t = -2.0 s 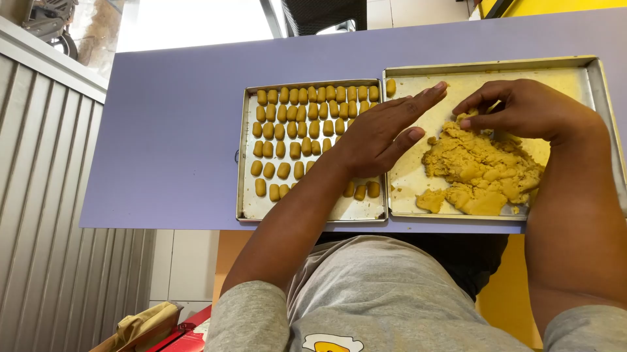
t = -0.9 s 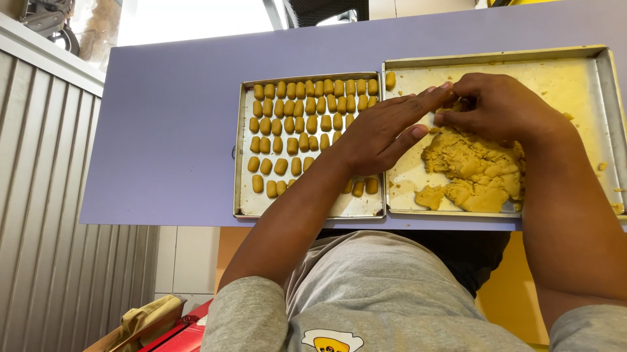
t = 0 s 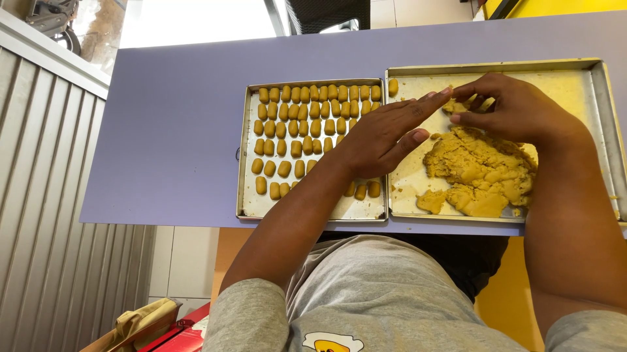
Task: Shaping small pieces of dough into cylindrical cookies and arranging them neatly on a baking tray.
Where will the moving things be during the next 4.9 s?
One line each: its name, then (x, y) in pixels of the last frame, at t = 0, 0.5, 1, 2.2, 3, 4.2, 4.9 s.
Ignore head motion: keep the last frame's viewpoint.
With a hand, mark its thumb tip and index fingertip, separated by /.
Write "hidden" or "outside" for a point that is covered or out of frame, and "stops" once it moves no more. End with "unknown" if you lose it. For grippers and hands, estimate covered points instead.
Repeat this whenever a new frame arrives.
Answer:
small dough piece for a cookie: (454, 107) (470, 94) (448, 117) (435, 133) (432, 129) (426, 103) (413, 100)
left hand: (425, 132)/(445, 91) (423, 130)/(442, 90) (437, 143)/(441, 113) (436, 145)/(437, 125) (434, 139)/(428, 126) (422, 111)/(420, 87) (420, 105)/(422, 103)
right hand: (450, 121)/(452, 98) (479, 91)/(458, 84) (449, 131)/(450, 115) (446, 136)/(432, 122) (441, 136)/(435, 127) (431, 113)/(436, 96) (431, 104)/(435, 103)

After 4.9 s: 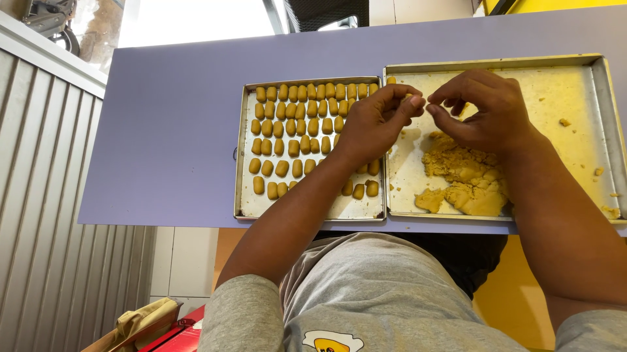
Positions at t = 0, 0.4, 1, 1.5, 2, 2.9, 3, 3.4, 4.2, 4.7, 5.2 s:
small dough piece for a cookie: (411, 98) (415, 99) hidden hidden hidden hidden hidden hidden hidden hidden (364, 117)
left hand: (418, 103)/(421, 101) (419, 103)/(423, 79) (360, 57)/(423, 50) (294, 69)/(358, 24) (287, 76)/(344, 27) (306, 73)/(372, 35) (304, 73)/(371, 33) (296, 71)/(363, 27) (316, 66)/(369, 39) (313, 68)/(369, 38) (310, 67)/(367, 38)
right hand: (430, 102)/(434, 101) (421, 103)/(430, 89) (386, 123)/(374, 103) (378, 146)/(365, 102) (377, 159)/(358, 119) (374, 173)/(355, 133) (375, 146)/(365, 98) (378, 140)/(363, 104) (372, 159)/(354, 118) (373, 163)/(355, 121) (384, 142)/(365, 112)

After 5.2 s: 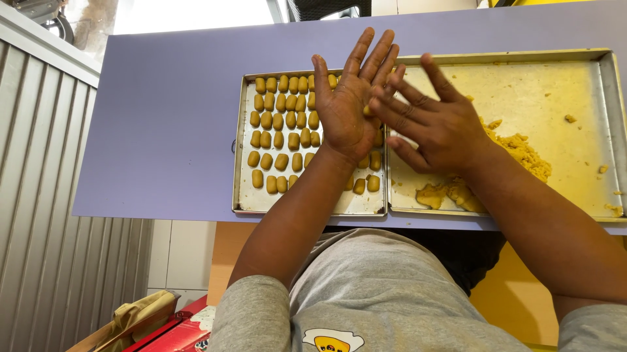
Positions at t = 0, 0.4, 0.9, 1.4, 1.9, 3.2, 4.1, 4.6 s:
small dough piece for a cookie: (368, 110) (377, 110) (388, 110) (426, 77) (423, 79) (421, 79) (417, 76) (407, 78)
left hand: (313, 58)/(372, 27) (316, 57)/(378, 30) (348, 53)/(404, 40) (415, 73)/(432, 74) (411, 73)/(432, 77) (415, 75)/(425, 66) (417, 79)/(420, 70) (403, 70)/(404, 64)
right hand: (388, 136)/(369, 106) (374, 165)/(357, 119) (385, 113)/(386, 97) (422, 81)/(433, 67) (414, 86)/(432, 60) (421, 79)/(423, 67) (423, 74)/(424, 77) (430, 80)/(433, 87)

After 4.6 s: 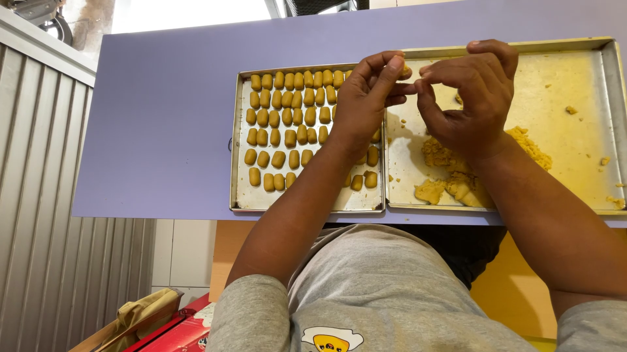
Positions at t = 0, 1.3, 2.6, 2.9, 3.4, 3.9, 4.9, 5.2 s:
small dough piece for a cookie: (404, 71) (413, 72) (413, 84) hidden hidden hidden (369, 106) hidden
left hand: (399, 64)/(401, 57) (409, 64)/(418, 76) (383, 55)/(416, 40) (324, 51)/(387, 24) (319, 53)/(378, 28) (306, 58)/(368, 25) (309, 65)/(363, 25) (304, 67)/(362, 26)
right hand: (426, 72)/(429, 80) (448, 81)/(446, 80) (406, 86)/(420, 77) (377, 140)/(364, 124) (374, 163)/(353, 126) (373, 149)/(356, 97) (378, 140)/(364, 88) (378, 138)/(361, 93)

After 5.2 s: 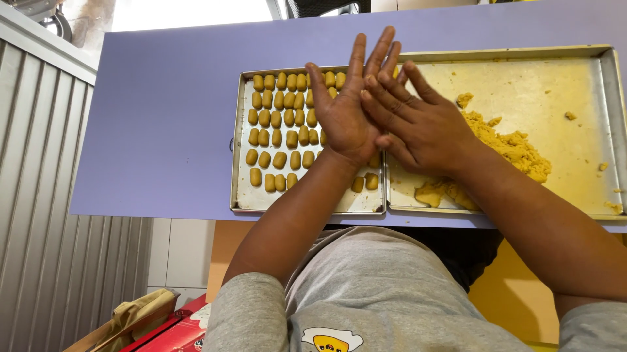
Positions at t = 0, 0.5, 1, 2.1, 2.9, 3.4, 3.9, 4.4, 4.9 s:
left hand: (305, 68)/(363, 28) (307, 66)/(370, 26) (322, 76)/(388, 44) (313, 110)/(373, 80) (325, 113)/(384, 87) (311, 117)/(362, 87) (317, 118)/(375, 84) stops
right hand: (378, 140)/(361, 95) (382, 136)/(369, 96) (390, 149)/(371, 125) (376, 218)/(358, 177) (381, 184)/(367, 139) (379, 226)/(355, 180) (385, 186)/(372, 146) (372, 223)/(350, 181) (377, 233)/(353, 186)

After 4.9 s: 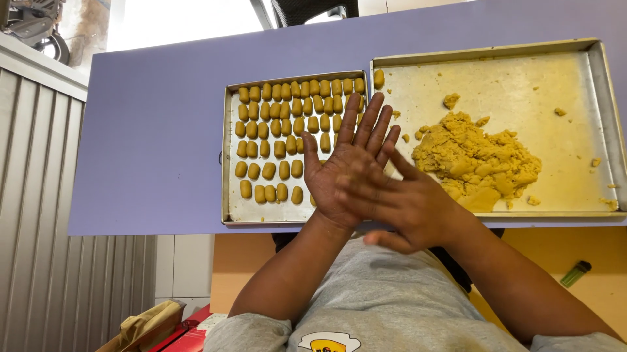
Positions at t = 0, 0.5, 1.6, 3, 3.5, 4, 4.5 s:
small dough piece for a cookie: (364, 174) (368, 175) (395, 113) (384, 82) stops
small crumbly dough lump: (451, 101) (451, 101) hidden (470, 101) (463, 103) (483, 118) hidden
left hand: (302, 129)/(357, 93) (336, 124)/(394, 109) (302, 154)/(293, 134) (304, 154)/(299, 140) (307, 156)/(303, 144) (310, 159)/(305, 147) (305, 159)/(299, 143)
right hand: (365, 244)/(339, 198) (372, 185)/(361, 153) (394, 122)/(398, 99) (466, 105)/(470, 104) (462, 110)/(458, 98) (482, 116)/(478, 110) (444, 206)/(407, 193)

